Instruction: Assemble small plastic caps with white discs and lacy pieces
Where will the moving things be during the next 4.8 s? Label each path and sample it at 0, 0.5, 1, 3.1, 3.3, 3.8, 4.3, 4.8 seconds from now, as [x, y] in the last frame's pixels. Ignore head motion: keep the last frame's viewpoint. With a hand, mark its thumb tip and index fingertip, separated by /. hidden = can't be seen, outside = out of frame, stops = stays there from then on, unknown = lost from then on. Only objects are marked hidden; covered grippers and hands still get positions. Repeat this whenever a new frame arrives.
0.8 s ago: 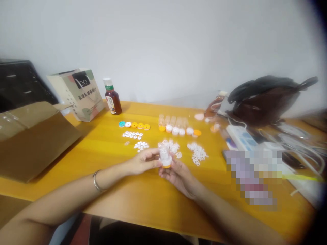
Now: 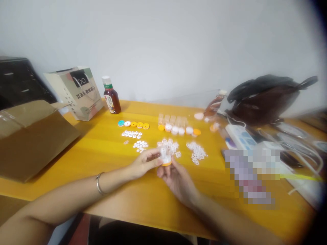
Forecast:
clear small container with orange cap: [166, 157] [167, 159] [168, 157] hidden [219, 133] stops
left hand: [164, 160]/[171, 158] [165, 163]/[168, 161] [167, 161]/[169, 160] [153, 200]/[166, 173] [152, 200]/[166, 173] [152, 191]/[165, 173] [117, 124]/[117, 122] [125, 132]/[123, 133]
right hand: [174, 155]/[167, 170] [175, 154]/[162, 157] [175, 153]/[165, 161] unknown

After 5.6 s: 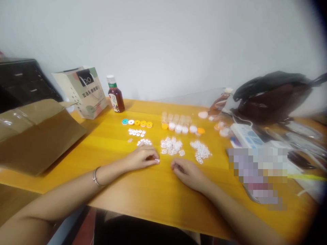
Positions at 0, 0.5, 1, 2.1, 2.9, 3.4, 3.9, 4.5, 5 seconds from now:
teal plastic cap: [125, 122] [125, 122] hidden [157, 160] [159, 162] stops
left hand: [159, 162]/[157, 161] [126, 121]/[126, 118] unknown
right hand: [178, 169]/[174, 171] [179, 168]/[175, 171] [179, 169]/[175, 171] [178, 168]/[175, 171] [168, 167]/[167, 161] [166, 168]/[164, 161] [164, 168]/[163, 158] [167, 161]/[171, 162] [167, 163]/[169, 164]

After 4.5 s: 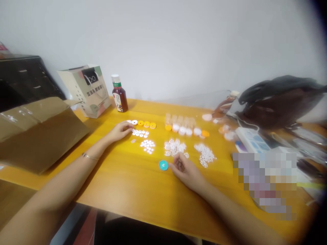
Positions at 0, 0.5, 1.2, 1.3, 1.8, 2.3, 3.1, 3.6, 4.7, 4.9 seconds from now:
tiny translucent pinkish piece: hidden hidden [133, 140] [133, 140] [133, 140] [134, 140] [134, 139] [154, 151] [169, 157] [168, 158]
left hand: [132, 129]/[134, 128] [133, 130]/[133, 131] [131, 140]/[132, 140] [132, 141]/[132, 141] [131, 142]/[131, 142] [133, 142]/[132, 143] [134, 141]/[132, 140] [153, 151]/[151, 152] [166, 159]/[167, 157] [166, 162]/[169, 157]
right hand: [171, 164]/[175, 165] [171, 165]/[173, 166] [171, 165]/[172, 167] [171, 165]/[172, 167] [171, 165]/[172, 168] [171, 166]/[172, 169] [171, 165]/[172, 169] [170, 162]/[170, 163] [169, 157]/[170, 159] [169, 157]/[171, 160]

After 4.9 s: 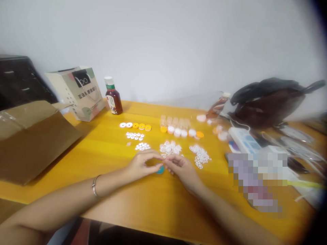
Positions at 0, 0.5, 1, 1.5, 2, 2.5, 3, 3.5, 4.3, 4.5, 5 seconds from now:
tiny translucent pinkish piece: [163, 162] [163, 163] [158, 163] [159, 167] [160, 167] [160, 167] [160, 168] hidden hidden hidden hidden
left hand: [161, 166]/[164, 160] [161, 166]/[164, 163] [157, 165]/[159, 164] [159, 169]/[161, 168] [159, 169]/[162, 169] [159, 169]/[162, 168] [152, 170]/[159, 167] [152, 174]/[162, 167] stops
right hand: [165, 161]/[166, 163] [164, 162]/[165, 165] [164, 170]/[164, 163] [162, 174]/[160, 165] [162, 173]/[160, 166] [162, 173]/[160, 166] [162, 172]/[162, 163] [164, 172]/[161, 165] [164, 171]/[160, 167] [163, 171]/[160, 169] [163, 172]/[158, 170]

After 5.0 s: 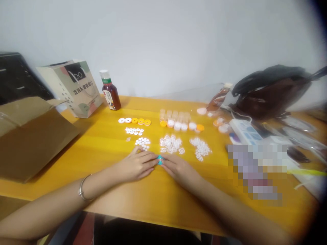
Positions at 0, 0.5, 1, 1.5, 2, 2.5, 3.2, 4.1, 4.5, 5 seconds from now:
small white disc: hidden hidden hidden [139, 143] [158, 159] stops
left hand: [153, 168]/[162, 162] [152, 165]/[160, 159] [138, 144]/[141, 140] [139, 142]/[141, 142] [156, 161]/[159, 161] [157, 160]/[159, 160] [155, 160]/[159, 161] [151, 161]/[161, 162] [145, 151]/[154, 148] [148, 141]/[148, 142]
right hand: [163, 165]/[158, 163] [163, 165]/[160, 164] [163, 166]/[161, 161] [162, 166]/[162, 157] [162, 165]/[161, 158] [162, 165]/[161, 157] [162, 166]/[161, 158] [161, 167]/[159, 164] [162, 167]/[160, 158] [162, 166]/[160, 157]

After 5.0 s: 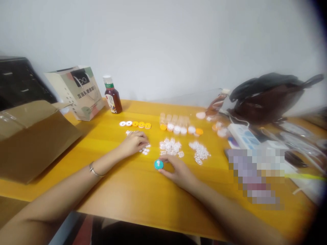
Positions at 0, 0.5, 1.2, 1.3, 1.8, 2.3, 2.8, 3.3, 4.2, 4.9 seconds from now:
small white disc: [147, 144] [150, 147] [155, 162] [155, 163] [158, 167] [158, 166] [158, 166] [158, 166] [160, 164] [161, 165]
left hand: [148, 144]/[149, 144] [150, 148]/[151, 148] [154, 164]/[157, 164] [155, 165]/[158, 164] [158, 169]/[158, 169] [156, 169]/[158, 168] [156, 168]/[159, 169] [153, 160]/[157, 160] [161, 165]/[159, 166] [160, 163]/[161, 166]
right hand: [161, 169]/[159, 160] [160, 170]/[159, 159] [160, 170]/[159, 166] [160, 170]/[159, 166] [160, 170]/[159, 164] [160, 170]/[160, 162] [160, 170]/[160, 162] [161, 169]/[160, 161] [163, 169]/[162, 160] [164, 159]/[163, 162]

